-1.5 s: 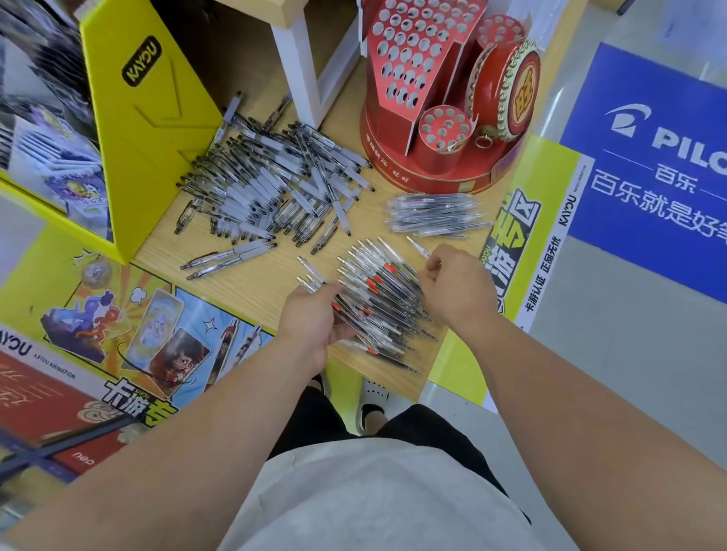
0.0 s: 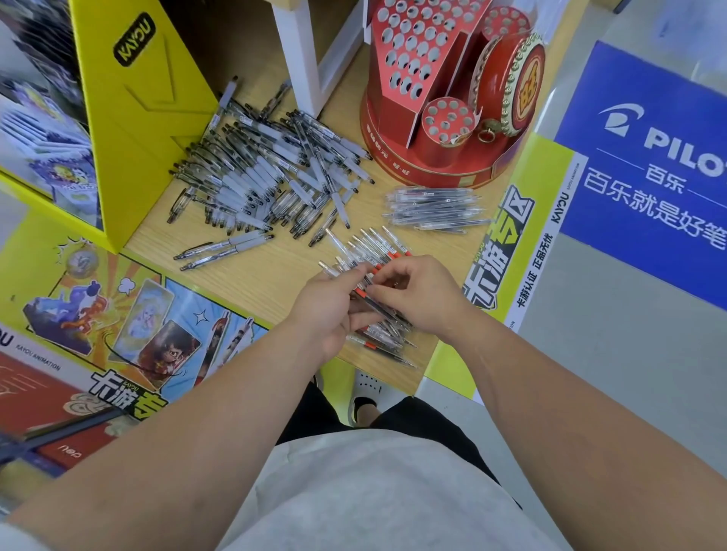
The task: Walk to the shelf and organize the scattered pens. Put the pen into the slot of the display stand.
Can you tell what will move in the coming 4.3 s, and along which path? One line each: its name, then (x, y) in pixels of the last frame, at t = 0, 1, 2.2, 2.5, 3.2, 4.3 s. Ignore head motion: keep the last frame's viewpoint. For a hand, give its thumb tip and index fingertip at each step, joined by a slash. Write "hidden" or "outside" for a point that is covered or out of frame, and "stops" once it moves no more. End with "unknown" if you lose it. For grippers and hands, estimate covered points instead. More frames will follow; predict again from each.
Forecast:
orange-labeled pen: (366, 273) (375, 302) hidden hidden hidden hidden
left hand: (364, 268)/(365, 274) (349, 263)/(358, 266) (364, 278)/(344, 285) (316, 293)/(305, 308) (338, 315)/(330, 327) (444, 230)/(437, 242)
right hand: (367, 289)/(372, 289) (374, 299)/(369, 295) (396, 278)/(400, 245) (396, 270)/(403, 245) (391, 275)/(402, 245) (486, 213)/(476, 197)

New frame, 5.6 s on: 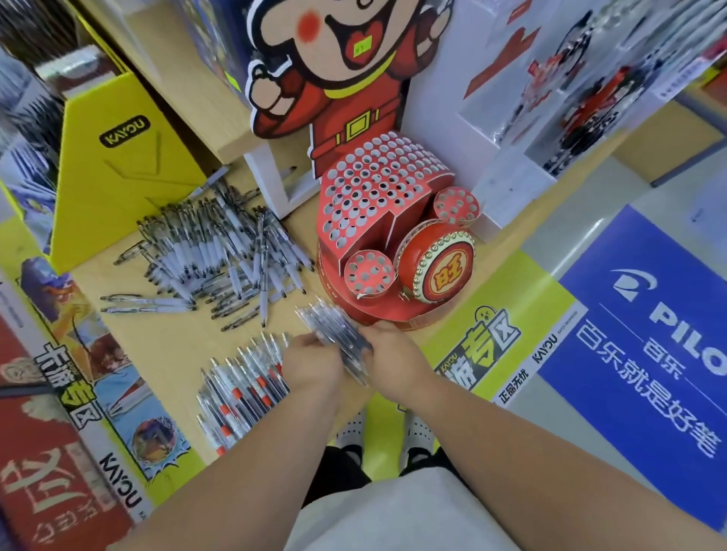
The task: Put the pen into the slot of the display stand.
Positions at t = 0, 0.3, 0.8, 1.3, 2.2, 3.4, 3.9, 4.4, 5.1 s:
bunch of clear pens: (338, 335) (339, 337) (339, 339) (337, 335) (330, 337) (286, 362) (307, 347) (272, 358) (291, 350)
left hand: (330, 341)/(327, 337) (337, 344)/(328, 340) (340, 338)/(338, 340) (339, 342)/(343, 349) (323, 337)/(337, 346) (292, 360)/(298, 340) (316, 331)/(320, 330) (284, 338)/(287, 329) (288, 318)/(311, 327)
right hand: (367, 351)/(357, 335) (357, 354)/(349, 338) (351, 349)/(349, 353) (350, 343)/(352, 359) (338, 337)/(334, 338) (369, 352)/(376, 359) (325, 353)/(331, 337) (361, 345)/(365, 348) (307, 360)/(306, 353)

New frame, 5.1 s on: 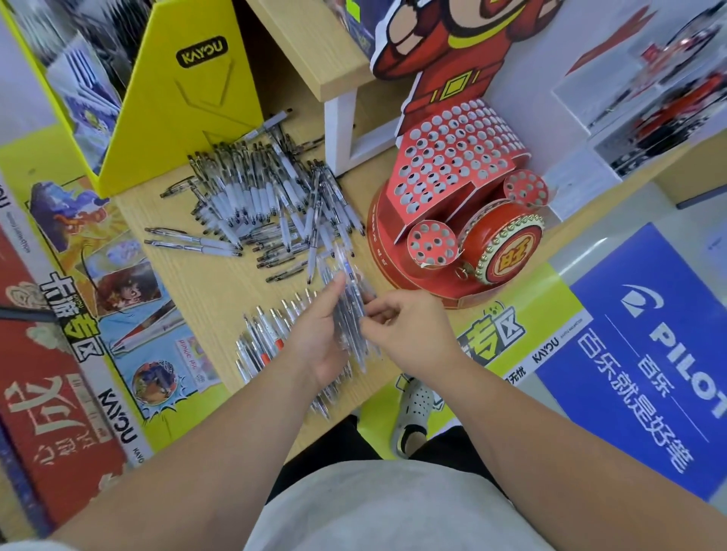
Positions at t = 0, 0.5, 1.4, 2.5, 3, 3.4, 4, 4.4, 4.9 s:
bunch of clear pens: (349, 309) (304, 311) (312, 323) (314, 325) (422, 285) (577, 271) (704, 239) (667, 181) (598, 162)
clear pen: hidden hidden hidden hidden hidden hidden outside outside (690, 129)
left hand: (352, 276)/(370, 289) (324, 297)/(317, 286) (330, 308)/(322, 298) (330, 310)/(322, 299) (439, 282)/(435, 261) (593, 268)/(602, 251) outside/(721, 215) (707, 165)/(668, 155) (619, 147)/(608, 136)
right hand: (364, 321)/(362, 314) (365, 308)/(387, 304) (365, 324)/(383, 322) (363, 314)/(375, 323) (430, 298)/(448, 316) (605, 267)/(632, 309) outside outside (688, 135)/(678, 146)

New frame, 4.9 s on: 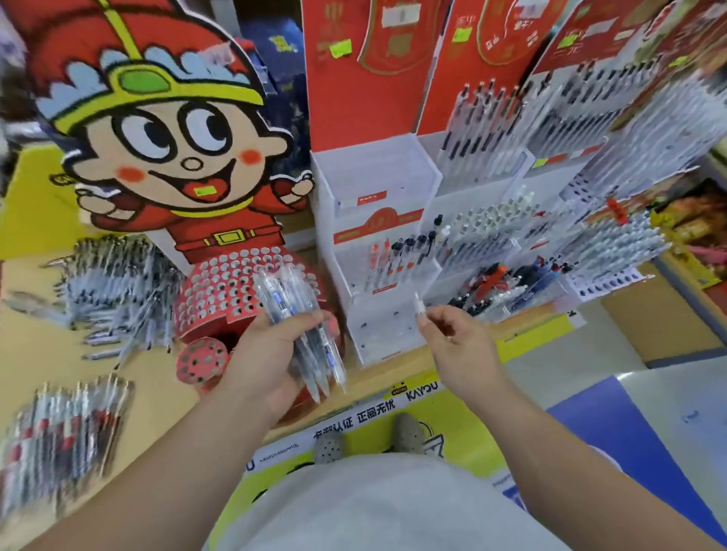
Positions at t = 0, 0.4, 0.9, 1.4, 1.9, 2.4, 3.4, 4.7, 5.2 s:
bunch of clear pens: (300, 326) (291, 341) (289, 348) (287, 346) (289, 349) (295, 351) (312, 315) (296, 341) (310, 334)
clear pen: (423, 311) (394, 311) (375, 309) (371, 312) (365, 326) stops
clear pen: hidden hidden hidden hidden hidden hidden (388, 282) (370, 324) (373, 325)
left hand: (321, 317)/(319, 305) (309, 325)/(297, 308) (305, 330)/(297, 317) (303, 328)/(294, 312) (306, 330)/(299, 317) (313, 333)/(307, 321) (342, 302)/(323, 285) (321, 320)/(302, 306) (336, 321)/(327, 304)
right hand: (419, 316)/(417, 323) (398, 311)/(402, 305) (378, 310)/(375, 300) (374, 315)/(370, 305) (366, 327)/(361, 320) (358, 336)/(361, 308) (407, 303)/(396, 304) (375, 333)/(372, 325) (375, 330)/(372, 311)

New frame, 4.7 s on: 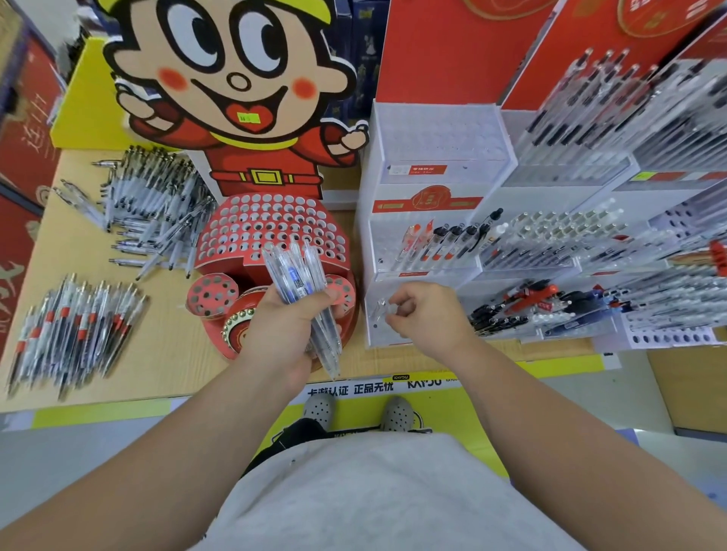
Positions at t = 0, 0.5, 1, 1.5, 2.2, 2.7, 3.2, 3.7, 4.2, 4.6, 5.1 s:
bunch of clear pens: (306, 303) (321, 301) (366, 302) (330, 304) (321, 309) (316, 311) (344, 315) (372, 316) (363, 309) (379, 317) (368, 310)
clear pen: hidden hidden (398, 283) (433, 297) (419, 298) (403, 302) hidden hidden hidden hidden hidden
clear pen: hidden hidden hidden hidden hidden hidden hidden (405, 310) (437, 306) (423, 348) (453, 349)
left hand: (337, 290)/(322, 269) (353, 294)/(347, 274) (398, 320)/(401, 288) (363, 304)/(359, 287) (353, 305)/(346, 286) (349, 304)/(339, 284) (369, 322)/(373, 300) (397, 327)/(407, 304) (397, 319)/(395, 300) (406, 347)/(405, 324) (403, 320)/(395, 298)
right hand: (391, 318)/(390, 309) (392, 315)/(394, 294) (394, 272)/(396, 280) (448, 281)/(454, 285) (421, 289)/(430, 296) (404, 306)/(402, 295) (417, 300)/(416, 289) (422, 278)/(418, 288) (466, 293)/(465, 292) (423, 350)/(415, 343) (434, 342)/(430, 323)

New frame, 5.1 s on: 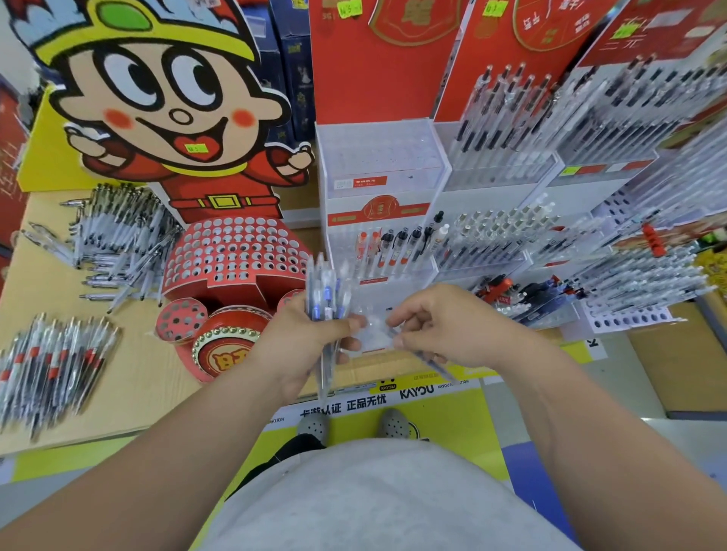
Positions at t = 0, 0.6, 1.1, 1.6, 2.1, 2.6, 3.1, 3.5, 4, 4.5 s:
bunch of clear pens: (327, 318) (290, 314) (289, 313) (291, 316) (297, 324) (307, 318) (319, 315) (295, 313) (293, 307) (299, 303)
clear pen: (411, 348) (390, 296) (388, 298) (381, 312) stops
clear pen: hidden hidden hidden hidden hidden hidden (352, 287) (399, 294) (404, 302) (398, 305)
left hand: (361, 324)/(353, 304) (324, 306)/(319, 296) (321, 305)/(317, 294) (323, 311)/(318, 298) (328, 316)/(322, 302) (341, 314)/(337, 301) (350, 319)/(355, 301) (321, 304)/(325, 300) (316, 292)/(321, 291) (319, 293)/(326, 290)
right hand: (392, 342)/(389, 325) (390, 305)/(392, 301) (386, 309)/(389, 303) (377, 318)/(380, 310) (377, 318)/(383, 314) (381, 313)/(388, 299) (354, 284)/(358, 292) (437, 270)/(437, 275) (406, 290)/(413, 298) (397, 302)/(403, 302)

